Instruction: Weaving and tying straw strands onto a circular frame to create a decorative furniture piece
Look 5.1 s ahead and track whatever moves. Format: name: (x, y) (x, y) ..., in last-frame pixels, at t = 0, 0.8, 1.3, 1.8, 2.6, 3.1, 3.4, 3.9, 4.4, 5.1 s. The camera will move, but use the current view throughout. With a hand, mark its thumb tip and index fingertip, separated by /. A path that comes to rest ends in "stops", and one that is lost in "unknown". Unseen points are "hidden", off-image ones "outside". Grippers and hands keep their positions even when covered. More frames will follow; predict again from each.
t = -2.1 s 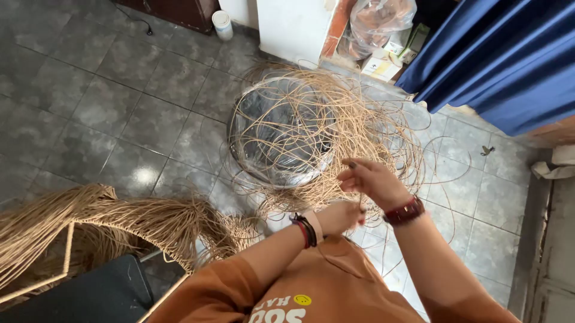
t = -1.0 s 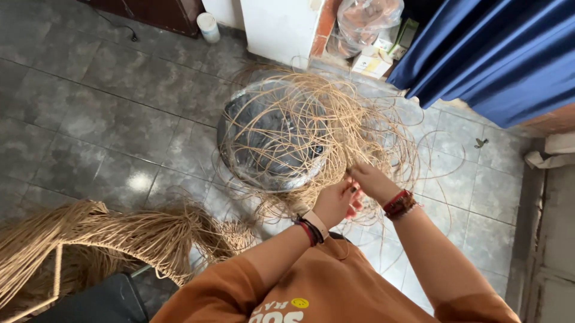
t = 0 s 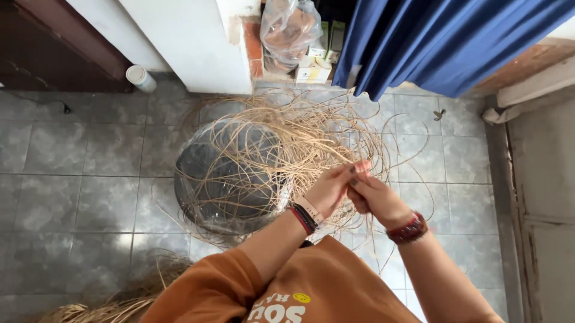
tan straw strand: (358, 174) (327, 185) (312, 187) (309, 160) (313, 153) (299, 188) (281, 176) (306, 173) (311, 197) (309, 194)
left hand: (353, 166)/(361, 166) (259, 128)/(269, 118) (247, 124)/(260, 117) (308, 159)/(318, 167) (246, 150)/(250, 142) (269, 166)/(280, 158) (278, 175)/(288, 173) (312, 187)/(318, 174) (292, 166)/(294, 145) (248, 153)/(260, 153)
right hand: (353, 182)/(348, 192) (367, 216)/(363, 232) (355, 215)/(354, 235) (314, 185)/(304, 196) (333, 195)/(313, 193) (315, 212)/(309, 220) (286, 193)/(281, 177) (309, 179)/(307, 190) (327, 222)/(317, 234) (353, 210)/(343, 227)

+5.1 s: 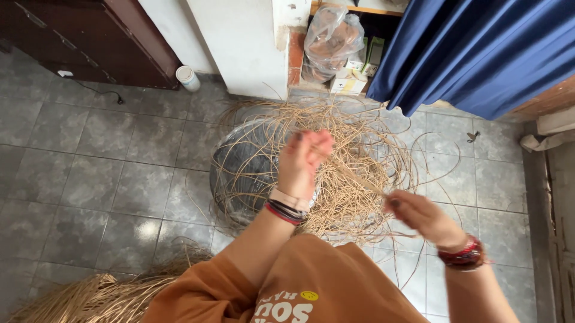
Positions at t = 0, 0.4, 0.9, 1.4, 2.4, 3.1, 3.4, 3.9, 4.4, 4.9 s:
tan straw strand: (358, 178) (379, 188) (384, 144) (270, 175) outside outside outside outside outside outside
left hand: (307, 133)/(318, 134) (351, 183)/(354, 168) (278, 180)/(273, 185) (218, 254)/(230, 251) outside outside outside outside outside outside
right hand: (397, 198)/(385, 215) (407, 195)/(406, 199) (467, 153)/(465, 167) (322, 138)/(337, 142) outside outside outside outside outside outside

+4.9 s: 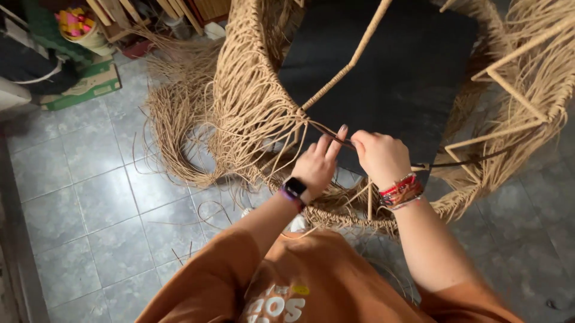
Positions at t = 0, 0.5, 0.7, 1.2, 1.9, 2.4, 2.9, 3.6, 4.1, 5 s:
tan straw strand: (350, 144) (354, 167) (358, 164) (347, 167) (335, 166) (333, 165) (325, 161) (322, 150) (327, 160) (325, 154)
left hand: (334, 160)/(342, 129) (343, 211)/(341, 206) (353, 168)/(352, 165) (347, 195)/(346, 181) (341, 185)/(337, 170) (339, 235)/(336, 239) (337, 203)/(342, 205) (337, 232)/(337, 244) (336, 182)/(343, 183) (315, 206)/(316, 203)
right hand: (356, 142)/(357, 141) (356, 192)/(342, 181) (359, 187)/(359, 184) (355, 178)/(349, 178) (341, 175)/(339, 170) (341, 175)/(336, 170) (331, 168)/(325, 162) (331, 159)/(325, 151) (327, 168)/(321, 161) (335, 168)/(323, 158)

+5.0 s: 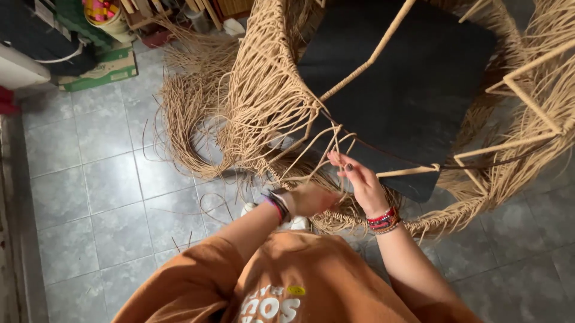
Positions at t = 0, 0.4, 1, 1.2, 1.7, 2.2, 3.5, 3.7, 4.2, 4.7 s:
tan straw strand: (334, 151) (329, 147) (325, 146) (324, 148) (323, 149) (336, 143) (331, 133) (329, 148) (313, 124) (267, 122)
left hand: (319, 203)/(321, 200) (304, 208)/(300, 206) (298, 203)/(297, 205) (316, 193)/(313, 179) (312, 185)/(308, 191) (335, 155)/(333, 153) (326, 136)/(335, 136) (327, 165)/(330, 179) (302, 145)/(307, 125) (202, 134)/(204, 128)
right hand: (344, 163)/(333, 153) (339, 165)/(328, 151) (330, 166)/(326, 148) (329, 163)/(327, 148) (333, 162)/(325, 153) (339, 162)/(329, 159) (328, 184)/(319, 184) (324, 194)/(325, 199) (334, 129)/(336, 121) (323, 115)/(327, 108)

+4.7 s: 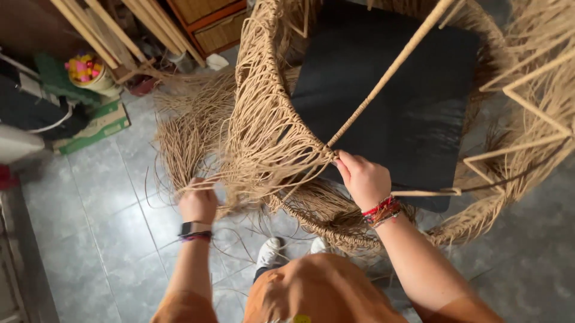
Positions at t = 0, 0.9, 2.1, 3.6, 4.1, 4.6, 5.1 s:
left hand: (214, 189)/(215, 184) outside outside outside outside outside outside
right hand: (338, 162)/(339, 152) outside outside outside outside outside outside

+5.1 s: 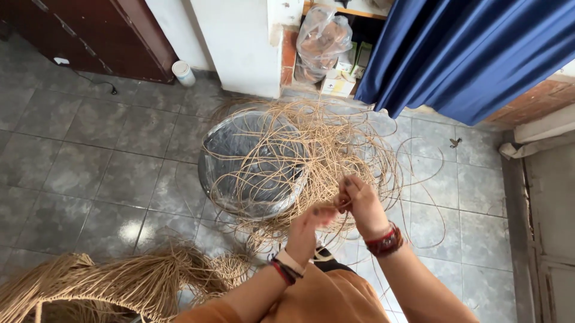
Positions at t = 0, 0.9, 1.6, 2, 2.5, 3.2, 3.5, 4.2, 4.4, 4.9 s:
tan straw strand: (341, 208) (331, 211) (337, 215) (343, 201) (347, 178) (345, 200) (335, 197) (351, 204) (370, 223) (411, 213)
left hand: (319, 213)/(334, 206) (308, 206)/(325, 201) (322, 211)/(336, 209) (335, 210)/(347, 217) (340, 188)/(351, 195) (332, 183)/(348, 190) (318, 170)/(330, 166) (277, 171)/(290, 168) (324, 214)/(321, 232) (327, 225)/(327, 218)
right hand: (351, 179)/(345, 191) (346, 203)/(339, 210) (344, 208)/(337, 213) (353, 204)/(340, 200) (339, 233)/(333, 225) (350, 200)/(338, 207) (360, 219)/(347, 227) (419, 234)/(414, 242) (420, 233)/(415, 241) (484, 219)/(491, 233)

